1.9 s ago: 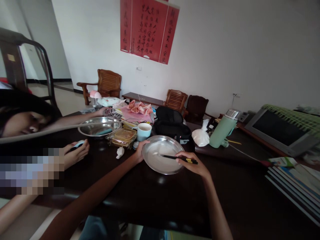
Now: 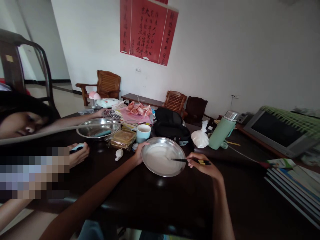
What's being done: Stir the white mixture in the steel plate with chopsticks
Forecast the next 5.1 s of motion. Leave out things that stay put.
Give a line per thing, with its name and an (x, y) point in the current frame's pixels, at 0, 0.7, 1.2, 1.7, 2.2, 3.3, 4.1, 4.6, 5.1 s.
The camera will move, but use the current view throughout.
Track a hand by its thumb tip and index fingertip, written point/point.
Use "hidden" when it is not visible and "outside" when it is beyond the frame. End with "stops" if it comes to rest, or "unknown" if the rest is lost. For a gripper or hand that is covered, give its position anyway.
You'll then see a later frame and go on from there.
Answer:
black chopsticks with gold bands: (190, 161) (178, 161) (184, 159) (189, 160) (190, 159) (179, 165) (187, 163) (180, 163) (180, 162)
right hand: (184, 160)/(185, 164) (178, 162)/(179, 164) (181, 161)/(181, 163) (183, 159)/(183, 162) (184, 157)/(184, 162) (179, 163)/(179, 166) (183, 159)/(184, 164) (182, 159)/(182, 164) (181, 159)/(181, 163)

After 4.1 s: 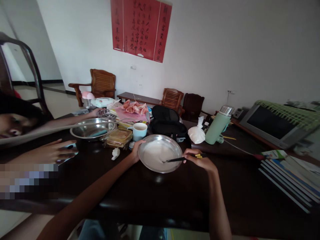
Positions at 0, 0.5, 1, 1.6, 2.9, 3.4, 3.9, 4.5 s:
black chopsticks with gold bands: (183, 159) (177, 160) (177, 158) (184, 154) (187, 154) (190, 157) (184, 160) (180, 155)

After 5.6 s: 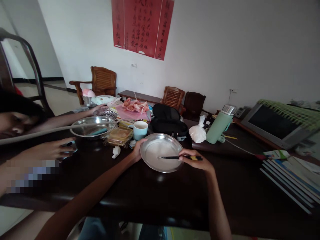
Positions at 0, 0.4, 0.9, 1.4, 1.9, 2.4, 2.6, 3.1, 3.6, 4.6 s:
black chopsticks with gold bands: (181, 158) (191, 159) (180, 159) (177, 157) (182, 153) (187, 153) (176, 158) (178, 156) (185, 153) (179, 158)

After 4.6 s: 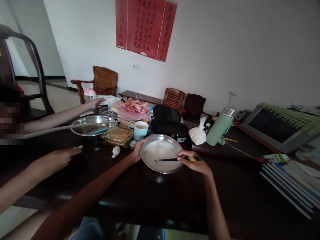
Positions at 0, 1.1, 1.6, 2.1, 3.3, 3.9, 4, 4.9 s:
black chopsticks with gold bands: (179, 159) (187, 160) (178, 159) (179, 157) (179, 156) (184, 160) (176, 159) (185, 155)

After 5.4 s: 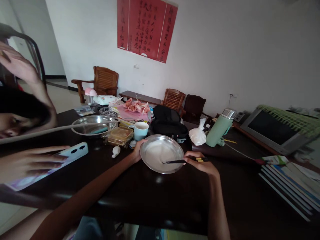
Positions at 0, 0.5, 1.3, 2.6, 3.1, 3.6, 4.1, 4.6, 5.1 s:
black chopsticks with gold bands: (186, 161) (176, 159) (177, 158) (190, 158) (179, 160) (189, 158) (179, 155) (182, 159) (189, 154)

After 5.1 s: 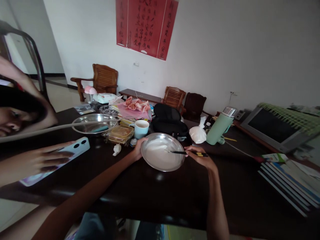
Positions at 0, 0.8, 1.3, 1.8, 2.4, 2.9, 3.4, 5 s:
black chopsticks with gold bands: (189, 153) (177, 158) (189, 156) (182, 155) (178, 156) (185, 158) (186, 152) (183, 159)

